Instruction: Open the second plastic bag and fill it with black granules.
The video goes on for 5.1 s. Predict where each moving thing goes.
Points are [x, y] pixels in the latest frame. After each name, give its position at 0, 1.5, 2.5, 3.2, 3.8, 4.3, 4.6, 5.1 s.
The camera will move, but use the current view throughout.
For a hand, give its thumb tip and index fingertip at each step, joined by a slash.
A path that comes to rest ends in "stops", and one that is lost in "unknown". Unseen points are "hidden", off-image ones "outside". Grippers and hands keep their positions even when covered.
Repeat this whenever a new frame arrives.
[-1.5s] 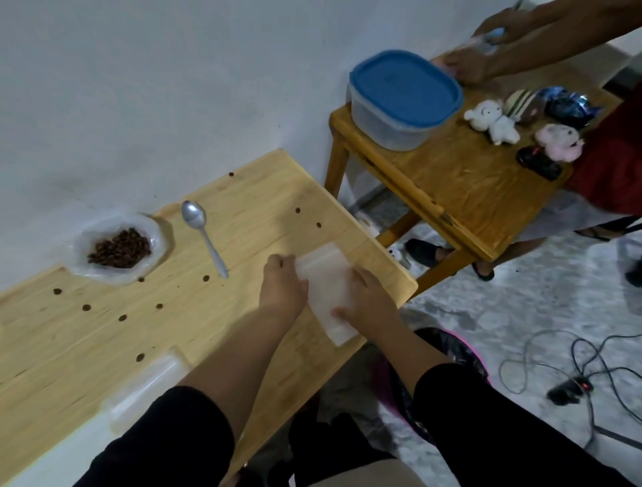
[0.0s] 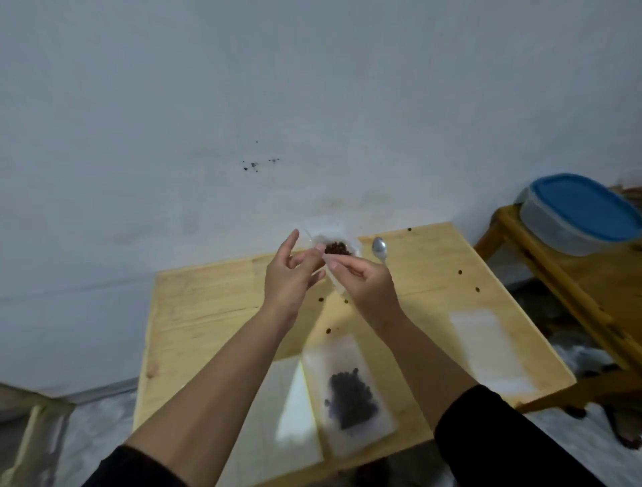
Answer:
translucent zip plastic bag: [329, 263] [284, 281] [326, 266] [307, 271] [298, 263] [307, 268] [313, 268] [317, 268]
metal spoon: [381, 256] [381, 256] [381, 256] [381, 256] [365, 242] [360, 250] [355, 260] [346, 243]
left hand: [320, 246]/[298, 231] [275, 267]/[274, 267] [352, 283]/[324, 245] [335, 282]/[291, 246] [324, 275]/[282, 238] [331, 275]/[291, 246] [337, 271]/[296, 246] [336, 269]/[297, 245]
right hand: [332, 265]/[327, 256] [298, 273]/[283, 266] [338, 262]/[333, 255] [390, 274]/[387, 274] [361, 261]/[362, 251] [373, 253]/[362, 252] [369, 259]/[358, 259] [364, 237]/[351, 244]

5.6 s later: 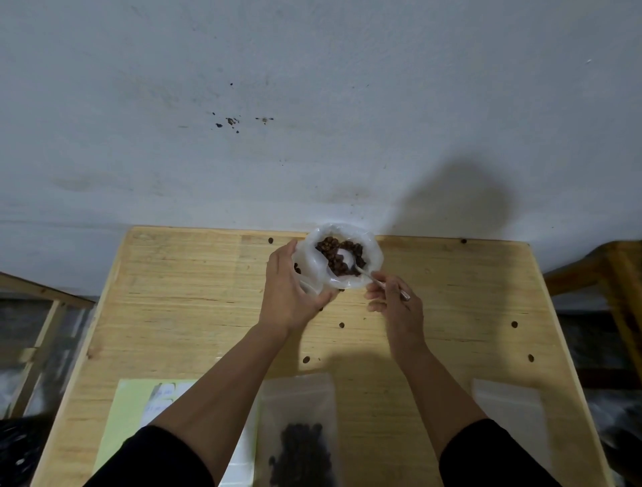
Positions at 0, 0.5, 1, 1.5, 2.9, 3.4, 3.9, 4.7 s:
translucent zip plastic bag: [309, 273] [310, 275] [310, 274] [310, 271] [318, 294] [290, 323] [241, 364] [262, 374]
metal spoon: [368, 275] [366, 269] [364, 280] [367, 262] [407, 277] stops
left hand: [337, 286]/[294, 237] [338, 286]/[295, 236] [338, 287]/[294, 237] [338, 287]/[294, 236] [351, 317]/[302, 249] [286, 310]/[269, 261] [209, 303]/[190, 281] [257, 322]/[253, 323]
right hand: [388, 278]/[371, 274] [389, 265]/[368, 266] [382, 279]/[365, 278] [397, 263]/[374, 262] [355, 286]/[350, 284] [297, 288]/[294, 285] [284, 326]/[282, 304] [269, 324]/[267, 318]

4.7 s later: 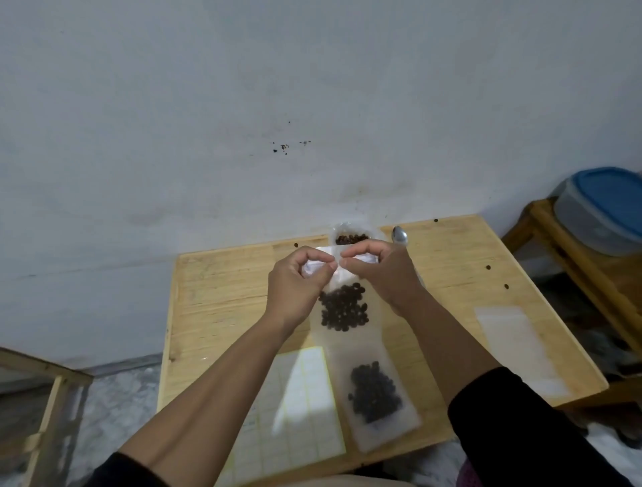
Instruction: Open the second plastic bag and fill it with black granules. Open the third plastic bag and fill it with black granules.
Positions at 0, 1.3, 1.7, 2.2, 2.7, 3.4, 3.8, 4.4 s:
translucent zip plastic bag: [343, 299] [369, 384] stops
translucent zip plastic bag: [519, 349] [519, 349] [489, 343] [486, 345] [474, 315] [361, 254] [327, 246] [350, 245]
left hand: [335, 260]/[334, 260] [412, 329]/[415, 309] [476, 331]/[472, 308] [484, 310]/[488, 306] [479, 270]/[487, 265] [366, 260]/[370, 256] [345, 247]/[347, 246] [354, 237]/[352, 238]
right hand: [343, 259]/[342, 254] [435, 342]/[445, 320] [512, 349]/[532, 332] [508, 351]/[531, 332] [523, 291]/[527, 277] [373, 271]/[374, 259] [353, 256]/[354, 241] [364, 241]/[359, 236]

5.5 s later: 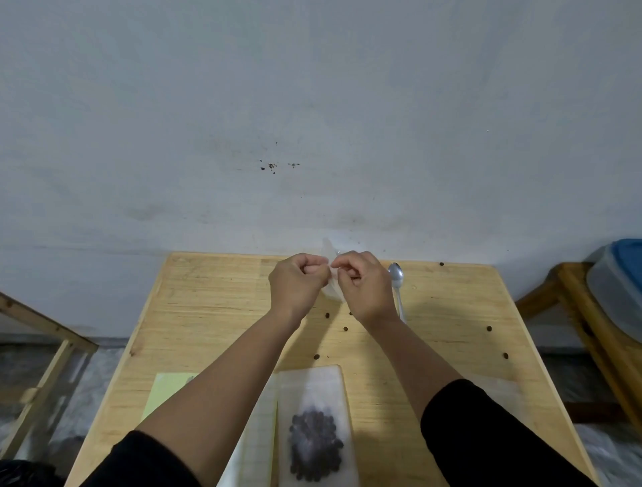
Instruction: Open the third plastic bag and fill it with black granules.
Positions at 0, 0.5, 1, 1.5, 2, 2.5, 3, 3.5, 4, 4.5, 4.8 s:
translucent zip plastic bag: [332, 268] [336, 267] [323, 269] [298, 274] [300, 273] [302, 270] [296, 268] [307, 278] [324, 283] stops
metal spoon: [398, 289] [398, 289] [398, 289] [398, 289] [397, 289] [393, 281] [359, 276] [376, 275] [362, 286] [378, 278] [380, 266]
left hand: [325, 270]/[328, 263] [312, 267]/[313, 267] [330, 302]/[310, 233] [317, 295]/[297, 248] [331, 295]/[294, 244] [333, 288]/[295, 243] [327, 283]/[286, 242] [337, 298]/[298, 254] [352, 303]/[325, 266] [343, 301]/[316, 263] [344, 300]/[316, 263]
right hand: [341, 271]/[331, 267] [337, 275]/[330, 276] [332, 266]/[314, 262] [320, 272]/[315, 266] [401, 310]/[401, 307] [398, 295]/[396, 292] [355, 283]/[353, 277] [384, 278]/[382, 274] [373, 284]/[369, 281] [395, 275]/[387, 273] [400, 259]/[388, 261]

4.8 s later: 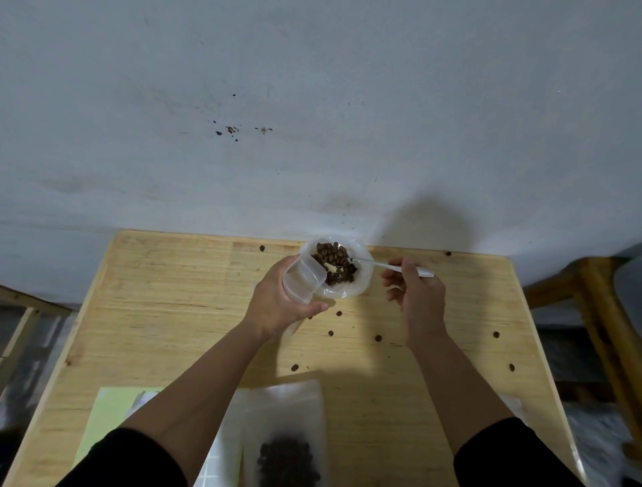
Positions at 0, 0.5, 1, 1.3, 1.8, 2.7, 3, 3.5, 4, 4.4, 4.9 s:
translucent zip plastic bag: [303, 279] [300, 279] [301, 280] [301, 280] [300, 280] [301, 279] [300, 280] [289, 282] [299, 290] [307, 285] [294, 311]
metal spoon: [377, 264] [375, 249] [359, 289] [373, 275] [369, 254] [374, 263] [350, 271] [397, 296] [394, 293] hidden hidden
left hand: [330, 307]/[298, 254] [329, 305]/[297, 253] [330, 308]/[299, 254] [329, 308]/[299, 255] [329, 306]/[297, 253] [327, 305]/[297, 251] [328, 305]/[296, 250] [324, 312]/[284, 250] [334, 316]/[301, 255] [316, 289]/[332, 256] [281, 256]/[287, 252]
right hand: [404, 260]/[388, 263] [406, 247]/[390, 248] [377, 287]/[366, 283] [402, 274]/[386, 274] [399, 254]/[380, 253] [406, 264]/[389, 264] [373, 266]/[358, 266] [413, 314]/[410, 308] [389, 299]/[389, 291] [334, 277]/[325, 252] [338, 271]/[336, 250]

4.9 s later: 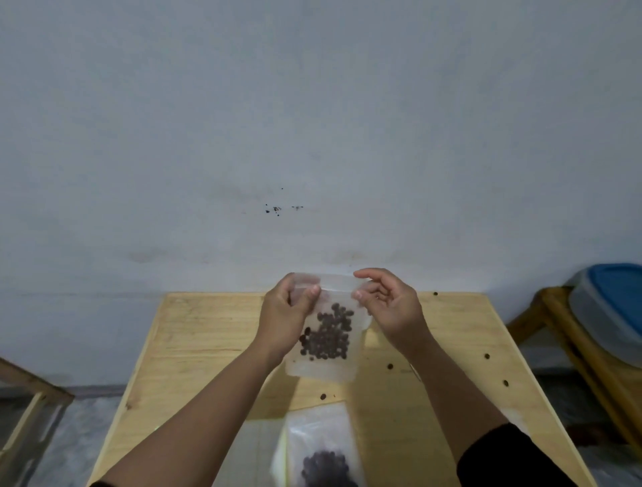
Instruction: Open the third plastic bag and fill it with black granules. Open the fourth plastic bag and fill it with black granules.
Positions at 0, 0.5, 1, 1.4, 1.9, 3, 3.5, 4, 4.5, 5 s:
translucent zip plastic bag: [328, 326] [329, 333] [339, 346] [347, 406] [333, 478] [328, 474] stops
translucent zip plastic bag: [512, 419] [512, 419] [512, 419] [512, 419] [512, 419] [486, 460] [477, 395] [367, 319] [320, 302] [328, 293]
left hand: [317, 285]/[321, 282] [319, 291]/[317, 280] [334, 315]/[338, 309] [324, 353]/[326, 348] [318, 417]/[321, 389] [487, 424]/[484, 392] [476, 370]/[480, 373] [374, 324]/[376, 300] [314, 286]/[310, 280] [325, 280]/[327, 275]
right hand: [357, 292]/[355, 276] [362, 302]/[354, 301] [350, 314]/[348, 311] [343, 362]/[343, 353] [356, 426]/[361, 399] [506, 460]/[532, 440] [500, 393]/[502, 387] [375, 303]/[370, 299] [316, 287]/[313, 293] [328, 290]/[334, 274]

